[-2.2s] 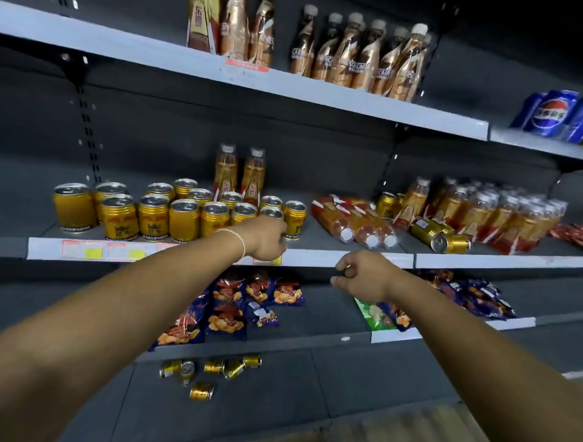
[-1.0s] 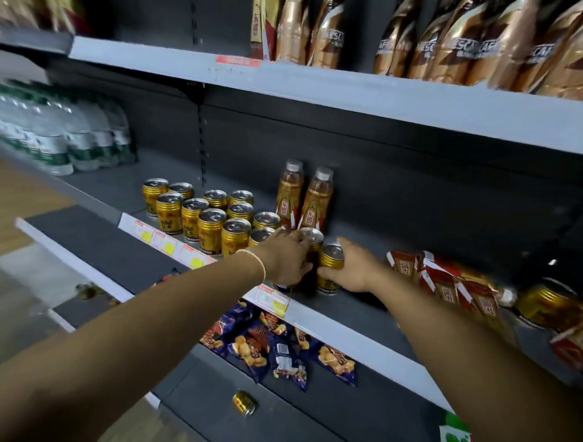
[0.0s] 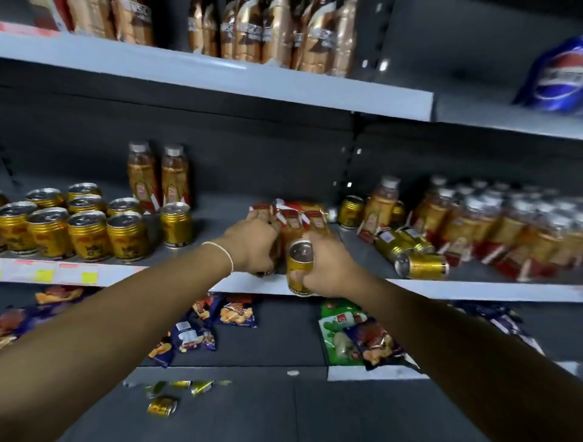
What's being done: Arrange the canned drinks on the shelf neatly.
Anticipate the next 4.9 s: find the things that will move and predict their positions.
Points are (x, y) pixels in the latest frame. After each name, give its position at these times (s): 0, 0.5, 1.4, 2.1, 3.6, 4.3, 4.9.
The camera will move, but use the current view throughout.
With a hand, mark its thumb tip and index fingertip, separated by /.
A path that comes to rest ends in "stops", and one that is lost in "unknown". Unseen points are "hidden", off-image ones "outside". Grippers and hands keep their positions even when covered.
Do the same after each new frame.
gold Red Bull can: (266, 264) (538, 335) outside outside outside stops
gold Red Bull can: (300, 267) outside outside outside outside stops
amber drink bottle with gold and red label: hidden hidden (578, 233) (578, 233) (574, 242) outside outside
left hand: (275, 257)/(276, 231) (513, 312)/(504, 287) outside outside outside outside outside
right hand: (294, 272)/(299, 253) (576, 369)/(580, 331) outside outside outside outside outside

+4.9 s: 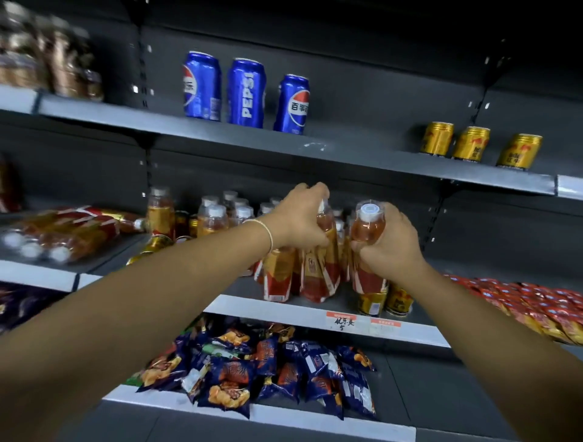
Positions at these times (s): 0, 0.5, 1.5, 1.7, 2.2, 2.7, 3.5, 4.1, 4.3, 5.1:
amber drink bottle with gold and red label: (320, 255) (72, 308) outside outside outside outside outside outside outside outside
amber drink bottle with gold and red label: (368, 248) (146, 297) outside outside outside outside outside outside outside outside
left hand: (326, 239)/(330, 198) (99, 277)/(115, 241) outside outside outside outside outside outside outside outside
right hand: (350, 244)/(368, 209) (148, 279)/(164, 223) outside outside outside outside outside outside outside outside

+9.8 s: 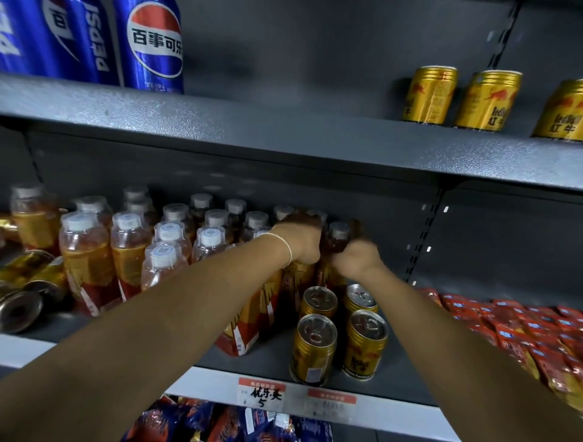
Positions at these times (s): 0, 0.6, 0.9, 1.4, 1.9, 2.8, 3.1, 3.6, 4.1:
amber drink bottle with gold and red label: (302, 264) (306, 259) (308, 257) (238, 284) outside outside outside outside outside
amber drink bottle with gold and red label: (334, 253) (339, 252) (354, 238) (315, 273) outside outside outside outside outside
left hand: (314, 248)/(317, 233) (317, 254)/(325, 232) (315, 242)/(332, 199) (244, 279)/(260, 199) outside outside outside outside outside
right hand: (321, 248)/(337, 235) (334, 254)/(338, 247) (341, 251)/(358, 214) (296, 307)/(320, 223) outside outside outside outside outside

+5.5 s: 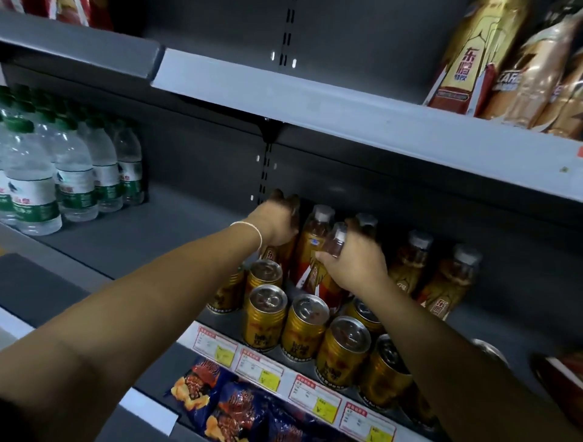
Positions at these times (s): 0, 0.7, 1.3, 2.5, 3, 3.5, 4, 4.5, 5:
gold Red Bull can: (226, 293) (222, 288) (222, 290) outside hidden hidden hidden hidden hidden
gold Red Bull can: (264, 276) (255, 288) (253, 287) hidden hidden hidden hidden hidden hidden
amber drink bottle with gold and red label: (281, 242) (280, 229) (280, 229) (280, 229) hidden hidden hidden hidden hidden
amber drink bottle with gold and red label: (328, 269) (338, 255) (338, 255) (338, 255) hidden hidden hidden hidden hidden
left hand: (296, 224)/(297, 203) (241, 260)/(250, 247) (227, 285)/(240, 264) outside unknown
right hand: (314, 251)/(338, 242) (242, 267)/(259, 259) (245, 283)/(252, 267) unknown

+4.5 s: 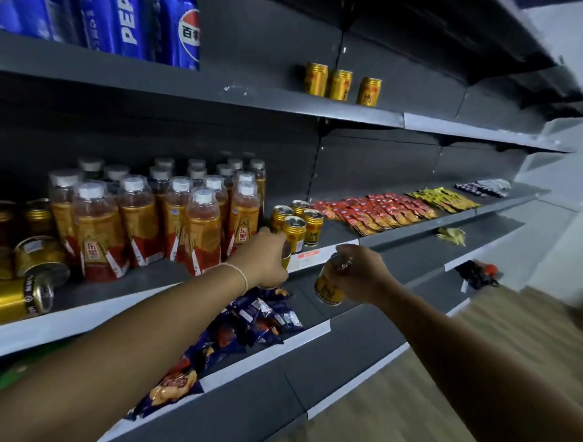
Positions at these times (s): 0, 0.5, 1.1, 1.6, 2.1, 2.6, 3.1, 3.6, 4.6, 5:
gold Red Bull can: (281, 255) (292, 192) (287, 182) (271, 200) (274, 204) stops
gold Red Bull can: (332, 279) (321, 199) (308, 179) (295, 189) (289, 194) (289, 199) stops
amber drink bottle with gold and red label: hidden (237, 173) (237, 173) (237, 173) (237, 173) (244, 188) (246, 192) (262, 178) (292, 235) outside
amber drink bottle with gold and red label: (258, 180) (258, 180) (258, 180) (258, 180) (258, 180) (259, 181) (259, 182) (281, 173) (320, 238) (154, 346)
left hand: (283, 271)/(283, 246) (290, 208)/(293, 172) (289, 193)/(284, 174) (280, 203)/(275, 201) (282, 201)/(276, 202) (254, 169)/(245, 166) (256, 185)/(255, 174) (271, 166)/(270, 156) (293, 216)/(291, 191) (46, 385)/(34, 359)
right hand: (330, 262)/(334, 264) (317, 198)/(329, 178) (305, 176)/(311, 169) (287, 190)/(298, 191) (281, 197)/(285, 198) (255, 174)/(256, 163) (257, 179)/(259, 166) (281, 170)/(284, 157) (314, 217)/(308, 196) (123, 334)/(107, 290)

